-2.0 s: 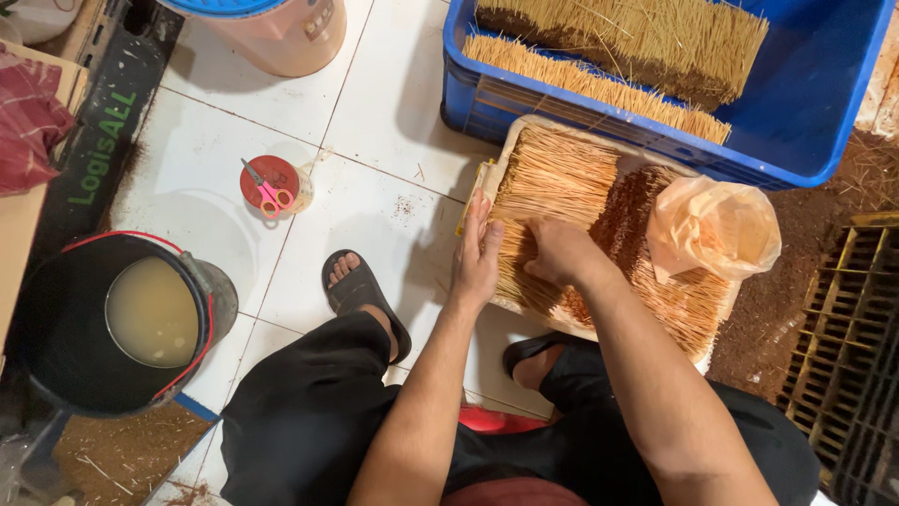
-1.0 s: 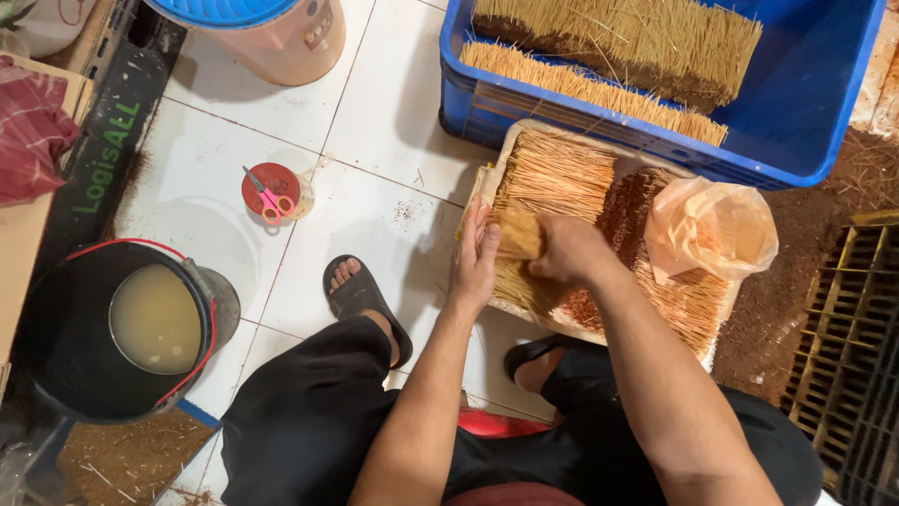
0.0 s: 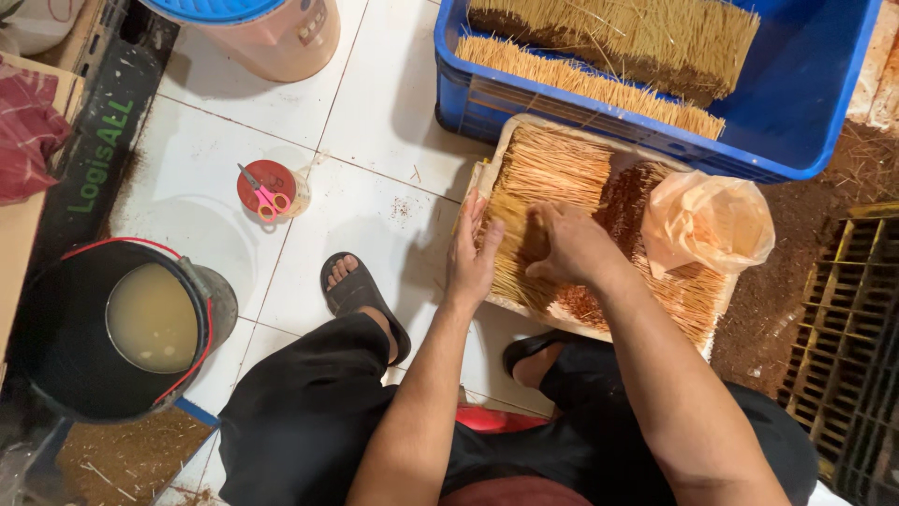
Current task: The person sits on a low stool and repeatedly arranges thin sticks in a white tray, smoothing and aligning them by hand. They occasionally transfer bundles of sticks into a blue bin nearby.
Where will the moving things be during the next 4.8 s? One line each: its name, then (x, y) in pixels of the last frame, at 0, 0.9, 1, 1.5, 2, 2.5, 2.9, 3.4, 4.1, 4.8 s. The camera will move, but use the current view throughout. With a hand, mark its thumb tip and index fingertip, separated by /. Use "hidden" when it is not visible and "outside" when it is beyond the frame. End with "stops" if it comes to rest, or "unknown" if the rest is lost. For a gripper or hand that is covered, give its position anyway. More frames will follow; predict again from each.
left hand: (499, 219)/(472, 187) (503, 223)/(477, 188) (502, 220)/(477, 188) (499, 219)/(476, 186) (491, 226)/(466, 193) (498, 221)/(471, 189) (500, 209)/(477, 181) (484, 216)/(466, 189) (497, 226)/(476, 194) (500, 175)/(481, 148)
right hand: (532, 274)/(537, 208) (552, 225)/(545, 217) (543, 248)/(535, 242) (528, 268)/(530, 252) (534, 272)/(539, 237) (592, 229)/(592, 221) (615, 216)/(597, 218) (528, 291)/(533, 259) (530, 254)/(527, 250) (550, 207)/(550, 193)

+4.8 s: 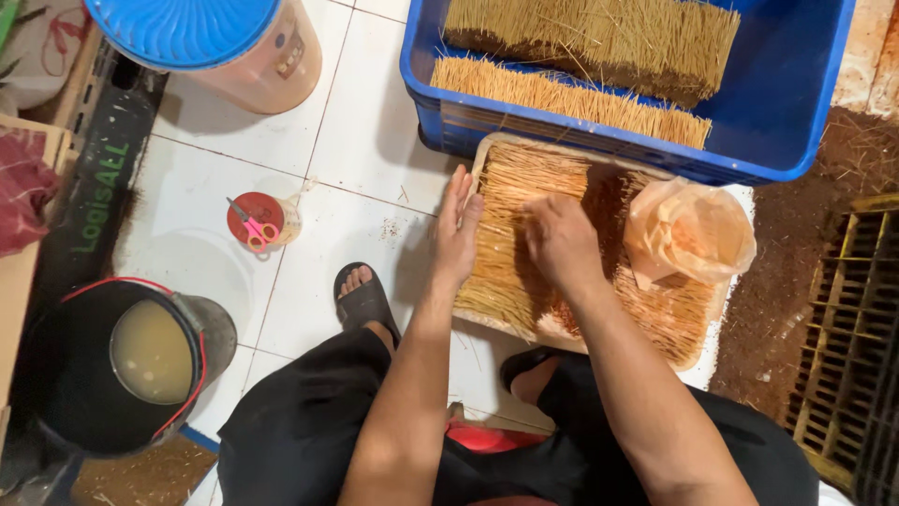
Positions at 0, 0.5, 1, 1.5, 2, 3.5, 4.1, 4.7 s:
left hand: (476, 196)/(459, 168) (466, 195)/(452, 173) (466, 199)/(453, 175) (464, 199)/(451, 176) (463, 201)/(450, 177) (490, 209)/(475, 181) (484, 198)/(468, 170) (482, 194)/(466, 167)
right hand: (530, 222)/(530, 209) (522, 229)/(523, 210) (519, 240)/(522, 209) (511, 233)/(522, 219) (512, 228)/(523, 191) (509, 229)/(511, 217) (533, 192)/(541, 169) (527, 200)/(528, 172)

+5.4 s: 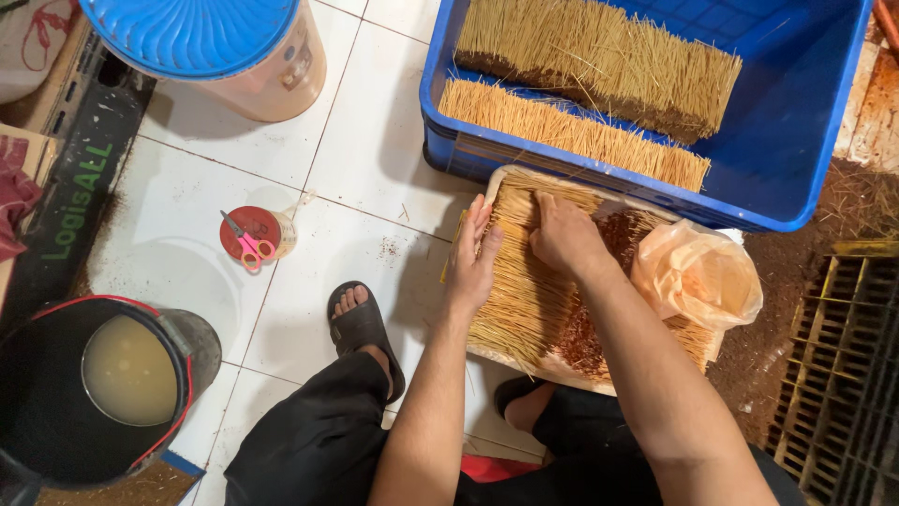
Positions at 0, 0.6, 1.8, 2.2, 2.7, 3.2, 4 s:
left hand: (499, 227)/(479, 195) (497, 225)/(479, 194) (496, 224)/(478, 193) (495, 224)/(478, 194) (495, 225)/(477, 194) (490, 223)/(473, 194) (495, 248)/(482, 217)
right hand: (537, 230)/(542, 190) (555, 231)/(550, 200) (550, 231)/(543, 188) (545, 225)/(540, 189) (552, 205)/(559, 180) (603, 209)/(603, 198) (592, 260)/(583, 247)

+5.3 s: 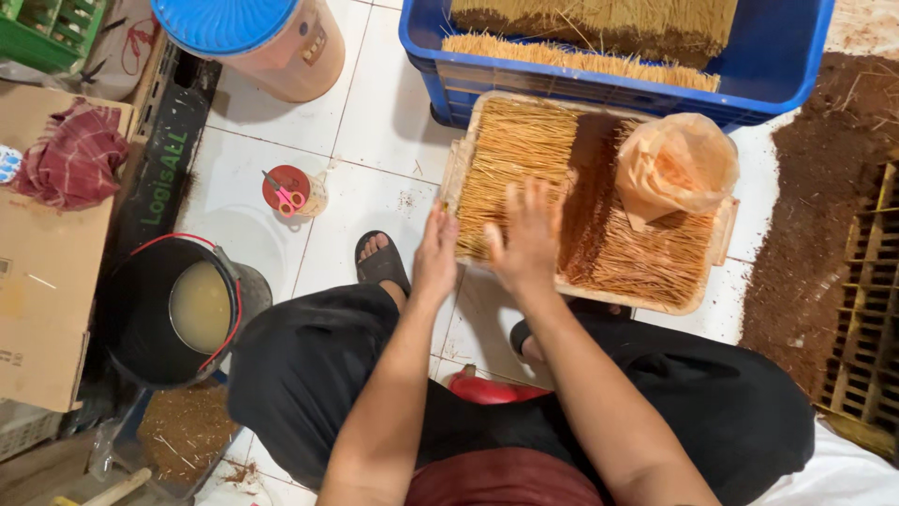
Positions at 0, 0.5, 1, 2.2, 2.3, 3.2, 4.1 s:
left hand: (450, 216)/(435, 200) (477, 233)/(457, 206) (474, 182)/(452, 155) (471, 109)/(462, 90) (475, 106)/(466, 86) (461, 110)/(459, 95) (459, 199)/(445, 178)
right hand: (486, 223)/(514, 180) (469, 226)/(483, 185) (513, 150)/(540, 118) (486, 151)/(510, 117) (487, 148)/(510, 113) (585, 135)/(586, 151) (574, 189)/(566, 194)

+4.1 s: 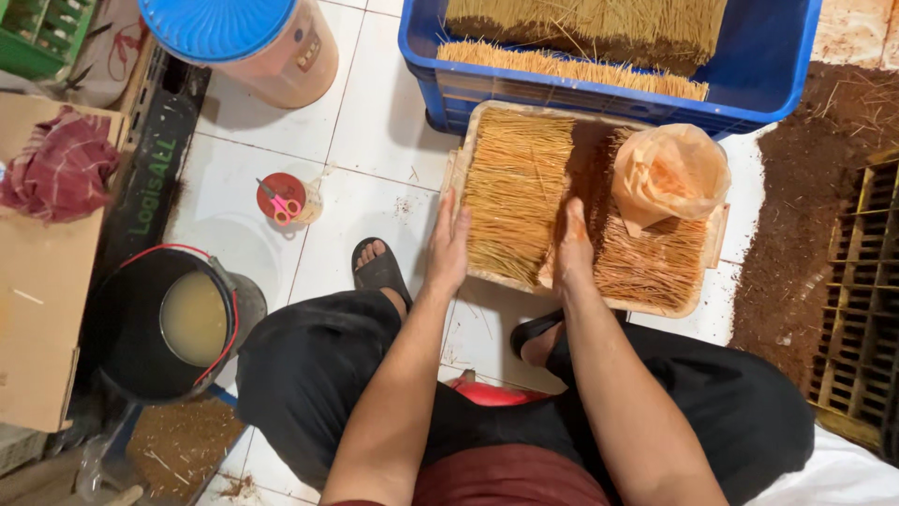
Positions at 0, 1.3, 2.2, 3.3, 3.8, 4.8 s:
bunch of thin yellow sticks: (514, 197) (491, 184) stops
left hand: (464, 211)/(447, 190) (492, 330)/(487, 293) (506, 319)/(512, 280) (512, 314)/(517, 294) (516, 315)/(524, 286) (515, 335)/(520, 287)
right hand: (576, 199)/(566, 202) (666, 195)/(667, 165) (662, 177)/(669, 166) (493, 241)/(492, 231) (518, 235)/(517, 231) (591, 169)/(571, 144)

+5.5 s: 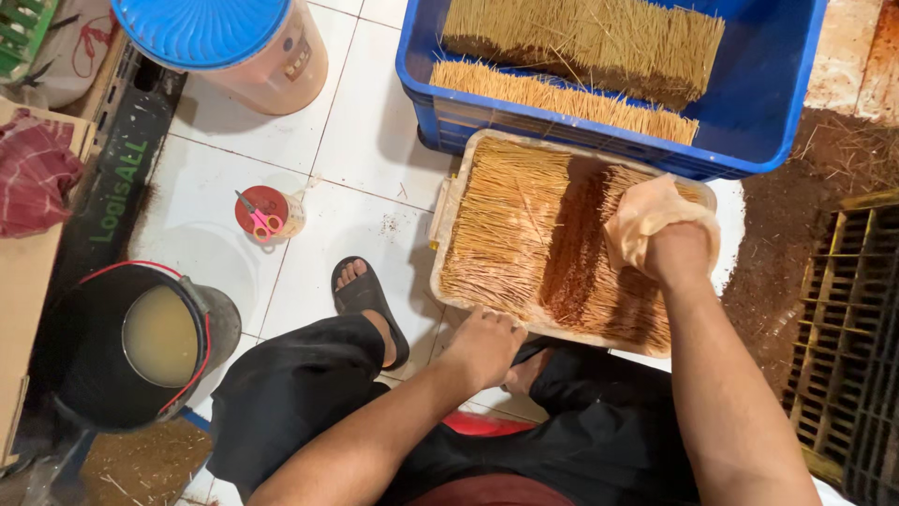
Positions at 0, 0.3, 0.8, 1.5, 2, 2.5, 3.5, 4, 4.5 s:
left hand: (510, 382)/(517, 331) (512, 375)/(513, 329) (468, 184)/(469, 171) (473, 182)/(478, 164) (472, 184)/(474, 168) (483, 185)/(478, 164) (469, 187)/(463, 166) (474, 171)/(468, 150) (477, 168)/(469, 145)
right hand: (648, 228)/(652, 223) (678, 225)/(681, 218) (514, 222)/(512, 212) (522, 210)/(521, 210) (539, 227)/(546, 225) (582, 193)/(587, 209) (520, 200)/(524, 196) (581, 180)/(589, 173) (481, 214)/(519, 173)

